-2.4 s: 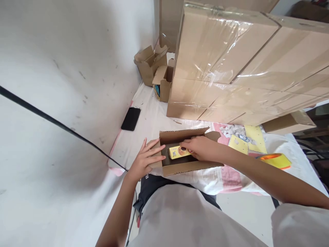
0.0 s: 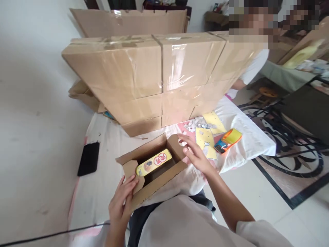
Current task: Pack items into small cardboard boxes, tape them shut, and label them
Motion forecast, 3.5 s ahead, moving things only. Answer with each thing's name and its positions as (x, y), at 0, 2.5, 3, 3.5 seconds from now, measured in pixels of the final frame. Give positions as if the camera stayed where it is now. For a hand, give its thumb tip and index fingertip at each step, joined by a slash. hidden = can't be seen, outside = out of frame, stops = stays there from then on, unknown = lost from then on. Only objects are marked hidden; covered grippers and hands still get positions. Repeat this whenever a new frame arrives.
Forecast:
small brown cardboard box: (153, 167) hidden hidden (161, 167)
orange and blue tape dispenser with yellow roll: (228, 141) (232, 143) (236, 147) (212, 178)
right hand: (183, 149)/(178, 137) (232, 136)/(243, 133) (234, 139)/(245, 132) (212, 179)/(219, 150)

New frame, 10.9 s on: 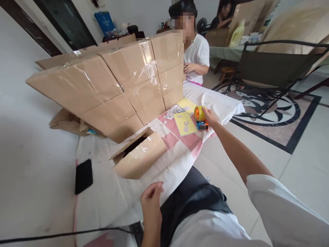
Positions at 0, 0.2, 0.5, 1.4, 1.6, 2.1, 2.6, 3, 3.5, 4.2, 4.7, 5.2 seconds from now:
strip of clear tape: (161, 184) (159, 179) (165, 184) (151, 194) (150, 190) (158, 182) (138, 151) (133, 146) (131, 145) (137, 141) stops
left hand: (161, 181)/(161, 186) (157, 178)/(159, 184) (160, 182)/(162, 186) (144, 197)/(151, 197) (145, 195)/(152, 196) (159, 185)/(165, 194) (124, 161)/(123, 148) (140, 160)/(127, 149) (138, 162)/(138, 150) (145, 154)/(142, 144) (147, 154)/(142, 141) (147, 155)/(143, 141)
right hand: (202, 106)/(202, 112) (208, 113)/(207, 117) (171, 185)/(171, 184) (148, 194)/(157, 198) (149, 193)/(151, 193) (156, 179)/(160, 183) (141, 153)/(142, 151) (135, 144)/(133, 143) (137, 143)/(135, 144) (168, 126)/(167, 123) (181, 109)/(178, 108) (178, 108)/(179, 108)

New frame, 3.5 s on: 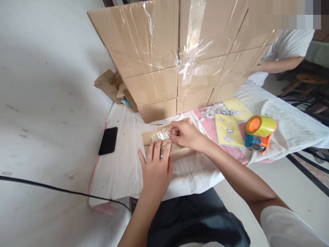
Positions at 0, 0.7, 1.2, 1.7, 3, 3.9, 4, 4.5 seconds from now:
strip of clear tape: (164, 134) (171, 132) (171, 132) (171, 132) hidden hidden hidden hidden
small white label sticker: hidden hidden hidden hidden (227, 125) (222, 128) (226, 128) (239, 127)
left hand: (167, 157)/(171, 144) (179, 152)/(178, 139) (179, 152)/(182, 136) (178, 153)/(183, 137) (228, 140)/(227, 130) (217, 125)/(218, 128) (216, 125)/(216, 128) (221, 131)/(217, 127)
right hand: (172, 135)/(171, 135) (211, 127)/(211, 124) (231, 112)/(225, 110) (227, 110)/(228, 110) (232, 124)/(228, 125) (224, 127)/(224, 131) (227, 127)/(227, 130) (240, 127)/(239, 129)

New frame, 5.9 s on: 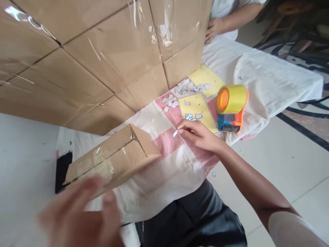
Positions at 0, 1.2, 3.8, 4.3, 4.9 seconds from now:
small brown cardboard box: (112, 161) (120, 159) (228, 45) stops
small white label sticker: (176, 133) (150, 144) hidden hidden hidden
small brown cardboard box: hidden hidden (36, 109) (36, 109) (63, 97)
left hand: (150, 173)/(146, 155) (96, 173)/(89, 152) (110, 184)/(117, 186) (31, 122)/(33, 123) (25, 106)/(29, 106)
right hand: (179, 131)/(179, 134) (150, 145)/(152, 141) unknown

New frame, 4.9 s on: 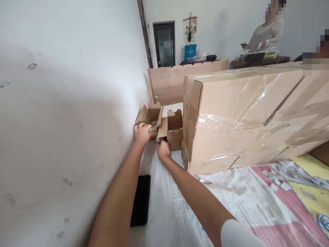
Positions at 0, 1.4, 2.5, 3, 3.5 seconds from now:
small brown cardboard box: (171, 130) outside outside outside outside
left hand: (151, 128)/(151, 128) outside outside outside outside
right hand: (159, 143)/(160, 138) outside outside unknown

